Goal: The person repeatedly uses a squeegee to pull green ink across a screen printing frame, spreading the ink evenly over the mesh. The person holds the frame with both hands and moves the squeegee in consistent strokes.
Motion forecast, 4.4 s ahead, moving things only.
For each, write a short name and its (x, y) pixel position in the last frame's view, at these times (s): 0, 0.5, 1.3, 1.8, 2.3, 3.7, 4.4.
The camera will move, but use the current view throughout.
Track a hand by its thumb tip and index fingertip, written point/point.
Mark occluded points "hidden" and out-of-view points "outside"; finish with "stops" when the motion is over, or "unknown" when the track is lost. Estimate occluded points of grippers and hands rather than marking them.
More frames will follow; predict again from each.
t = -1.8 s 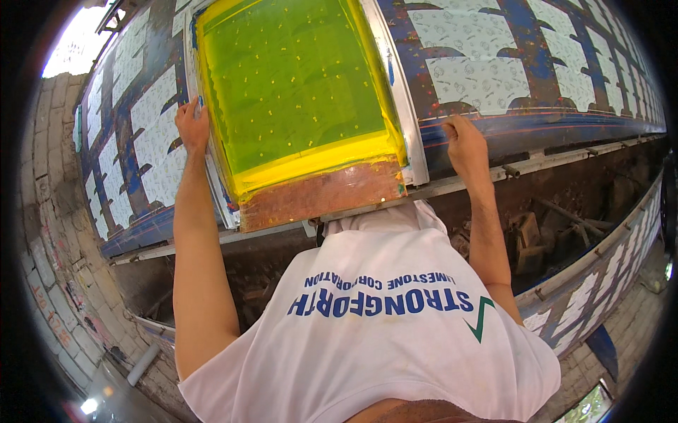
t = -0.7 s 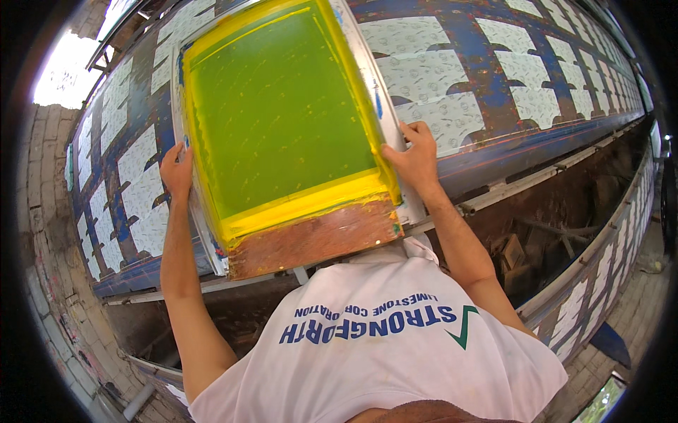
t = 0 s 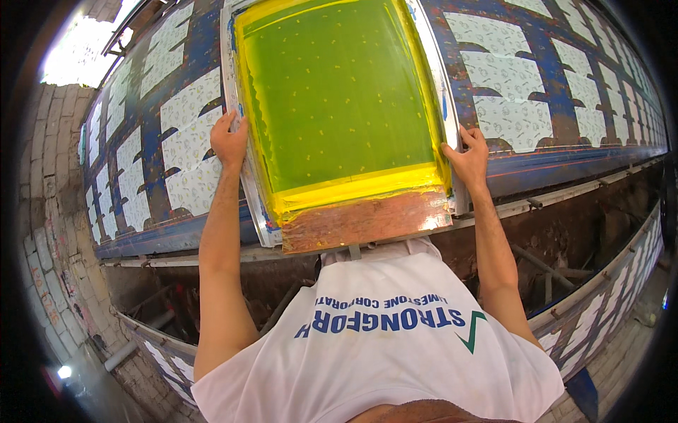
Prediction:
screen printing frame with green mesh: (339, 106) (350, 118) (354, 124) (355, 121) (346, 112) (338, 102) (345, 110)
wooden squeegee: (366, 222) (376, 222) (368, 219) (374, 198) (379, 204) (314, 8) (366, 165)
left hand: (243, 118)/(233, 110) (247, 115)/(237, 107) (257, 113)/(245, 105) (258, 105)/(251, 99) (260, 104)/(256, 101) (255, 117)/(250, 120) (257, 107)/(251, 109)
right hand: (446, 145)/(456, 128) (447, 143)/(459, 123) (404, 233)/(388, 213) (394, 198)/(377, 184) (394, 211)/(376, 195) (328, 10)/(329, 4) (384, 168)/(370, 158)

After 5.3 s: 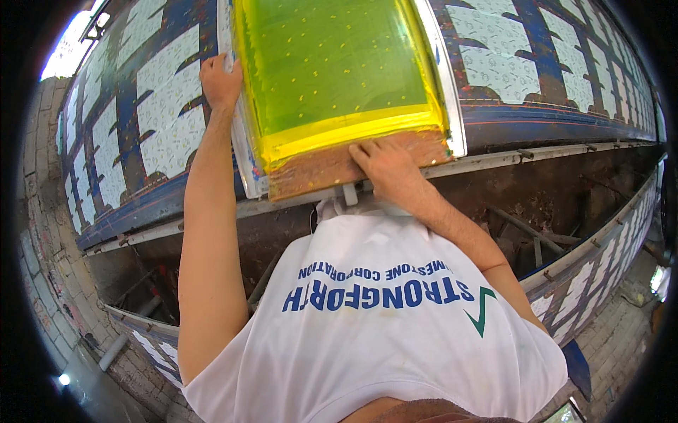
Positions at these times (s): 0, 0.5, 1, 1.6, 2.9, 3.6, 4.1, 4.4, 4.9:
screen printing frame with green mesh: (337, 61) (338, 51) (332, 43) (412, 24) (488, 49) (481, 55) (482, 44) (477, 50) (472, 43)
wooden squeegee: (358, 165) (357, 165) (357, 171) (428, 148) (501, 144) (518, 133) (506, 110) (480, 17) outside
left hand: (237, 61)/(223, 55) (229, 66)/(219, 59) (228, 70)/(219, 63) (277, 30)/(266, 23) (398, 25)/(386, 15) (407, 22)/(399, 15) (402, 27)/(399, 17) (394, 37)/(398, 15) (396, 38)/(403, 21)
right hand: (373, 173)/(355, 148) (448, 110)/(456, 93) (437, 108)/(448, 87) (503, 94)/(510, 73) (542, 107)/(547, 92) (534, 144)/(525, 127) (518, 115)/(512, 100) (487, 21)/(484, 18) outside

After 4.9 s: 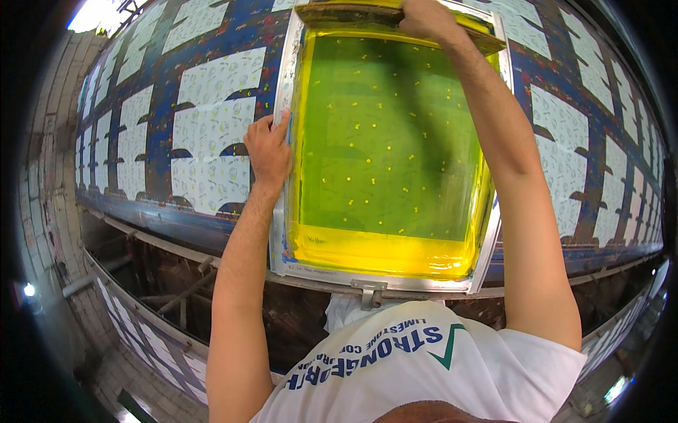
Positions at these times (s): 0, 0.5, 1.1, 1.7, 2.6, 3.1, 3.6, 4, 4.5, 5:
screen printing frame with green mesh: (388, 137) (387, 150) (393, 157) (394, 151) (399, 144) (398, 144) (464, 148) (536, 166) (547, 173) (547, 178)
wooden squeegee: (400, 21) (408, 40) (387, 245) (386, 257) (379, 271) (378, 273) (435, 277) (509, 273) (519, 274) (518, 272)
left hand: (278, 134)/(288, 113) (278, 131)/(289, 108) (290, 118)/(295, 99) (299, 113)/(293, 95) (282, 120)/(277, 104) (283, 122)/(278, 107) (325, 108)/(322, 92) (446, 126)/(446, 110) (468, 137)/(468, 120) (475, 139)/(474, 126)
right hand: (405, 22)/(407, 17) (409, 42)/(414, 38) (404, 250)/(395, 234) (401, 268)/(393, 254) (477, 238)/(497, 219) (478, 239)/(493, 223) (527, 238)/(541, 222) (566, 238)/(575, 224) (569, 240)/(577, 226) (569, 238)/(581, 224)

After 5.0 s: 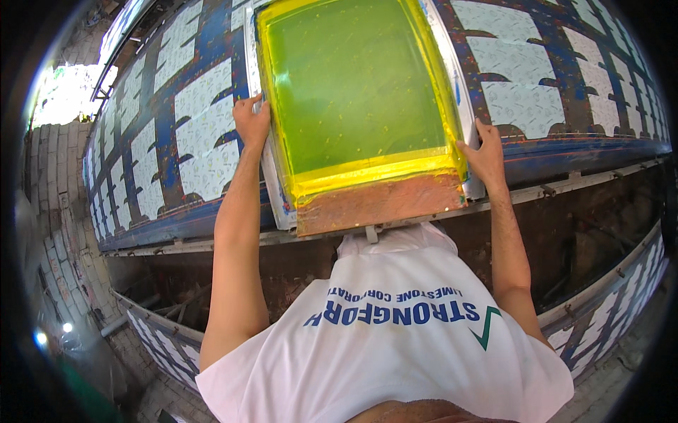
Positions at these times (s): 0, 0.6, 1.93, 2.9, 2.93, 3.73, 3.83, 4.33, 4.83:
screen printing frame with green mesh: (358, 90) (361, 101) (348, 95) (362, 103) (361, 103) (363, 100) (363, 102) (363, 92) (356, 89)
wooden squeegee: (379, 205) (376, 195) outside (372, 162) (373, 172) (376, 200) (379, 204) stops
right hand: (461, 143)/(476, 119) (405, 206)/(383, 184) outside (388, 160)/(376, 153) (388, 167)/(376, 159) (394, 203)/(376, 186) (395, 209)/(375, 188) (473, 154)/(479, 155) (460, 152)/(471, 130)

